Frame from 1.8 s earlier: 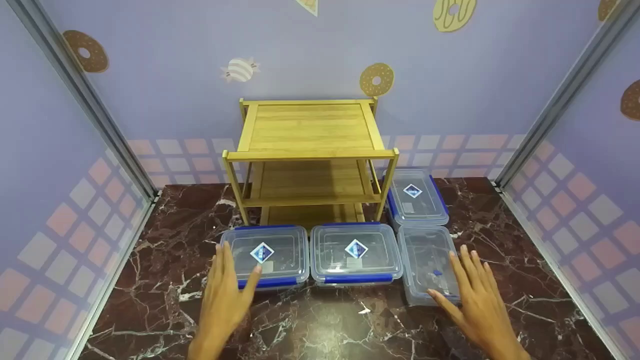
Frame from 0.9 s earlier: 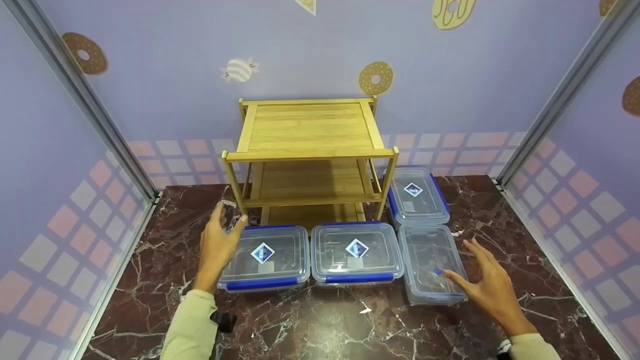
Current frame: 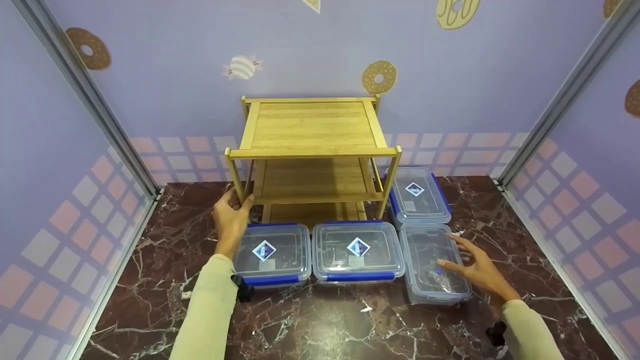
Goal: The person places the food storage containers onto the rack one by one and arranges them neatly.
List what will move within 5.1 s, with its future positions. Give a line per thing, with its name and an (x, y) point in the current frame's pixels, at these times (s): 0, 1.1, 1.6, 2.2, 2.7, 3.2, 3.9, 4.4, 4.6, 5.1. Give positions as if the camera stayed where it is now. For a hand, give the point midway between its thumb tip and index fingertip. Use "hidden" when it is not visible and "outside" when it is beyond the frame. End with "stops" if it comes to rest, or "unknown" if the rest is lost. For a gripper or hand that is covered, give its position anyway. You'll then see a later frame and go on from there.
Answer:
clear food container with light blue lid seal and blue vent: (435, 263) (436, 263) (437, 265) (440, 265) (450, 262) (432, 258) (378, 240) (331, 204) (320, 184) (302, 153)
right hand: (440, 244) (444, 247) (448, 249) (456, 251) (469, 249) (453, 243) (401, 221) (355, 185) (343, 167) (324, 139)

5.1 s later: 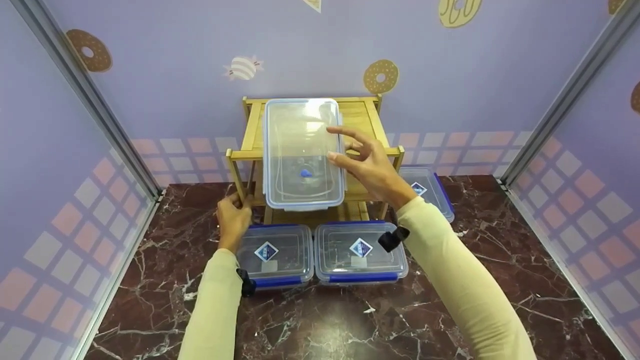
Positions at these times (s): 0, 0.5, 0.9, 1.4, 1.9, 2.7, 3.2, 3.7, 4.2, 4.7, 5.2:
clear food container with light blue lid seal and blue vent: (304, 154) (299, 142) (299, 140) (295, 138) (291, 133) (286, 126) (285, 121) (282, 116) stops
right hand: (326, 139) (321, 126) (320, 118) (314, 120) (307, 125) (300, 122) (295, 128) (292, 126) (293, 132) (310, 182) (362, 226)

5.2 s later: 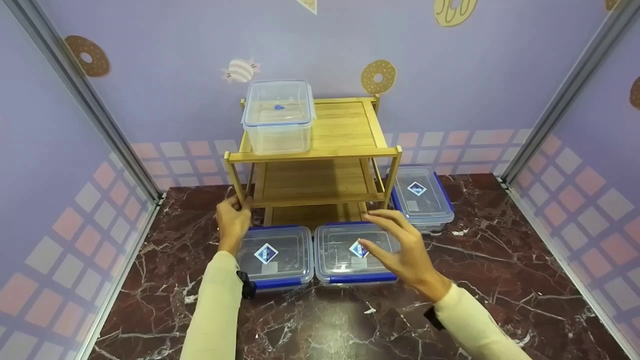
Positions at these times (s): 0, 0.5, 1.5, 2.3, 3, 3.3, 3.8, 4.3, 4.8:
clear food container with dark blue clips and diamond label: (421, 197) (421, 197) (421, 197) (417, 196) (418, 202) (420, 207) (424, 214) (428, 219) (429, 221)
right hand: (360, 226) (410, 220) (437, 197) (437, 199) (436, 203) (437, 209) (439, 216) (441, 214) (445, 215)

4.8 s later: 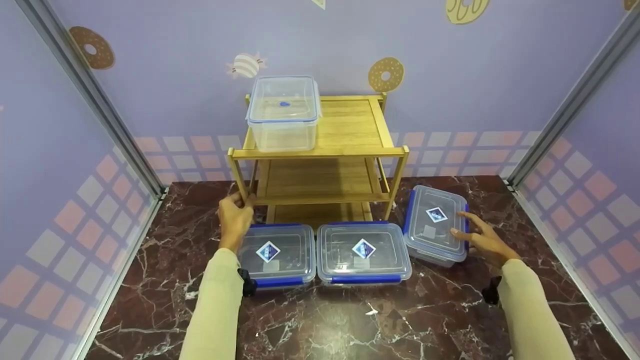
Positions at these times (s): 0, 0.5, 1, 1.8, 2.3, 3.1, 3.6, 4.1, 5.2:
clear food container with dark blue clips and diamond label: (436, 225) (438, 227) (443, 230) (456, 225) (457, 227) (438, 214) (402, 193) (384, 160) (375, 141)
right hand: (450, 218) (456, 220) (462, 221) (479, 224) (484, 228) (469, 216) (433, 192) (414, 155) (400, 122)

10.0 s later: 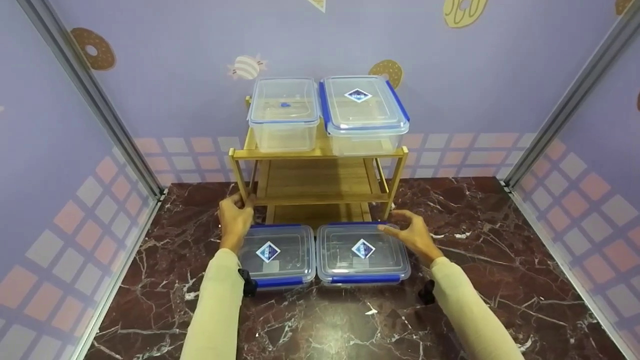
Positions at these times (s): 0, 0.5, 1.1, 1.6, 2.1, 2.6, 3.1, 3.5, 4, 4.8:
clear food container with dark blue clips and diamond label: (363, 254) (364, 255) (367, 261) (367, 264) (372, 267) (374, 268) (373, 268) (368, 267) (364, 265) (357, 264)
right hand: (382, 217) (380, 222) (383, 232) (386, 237) (396, 243) (399, 248) (397, 253) (391, 253) (381, 251) (373, 252)

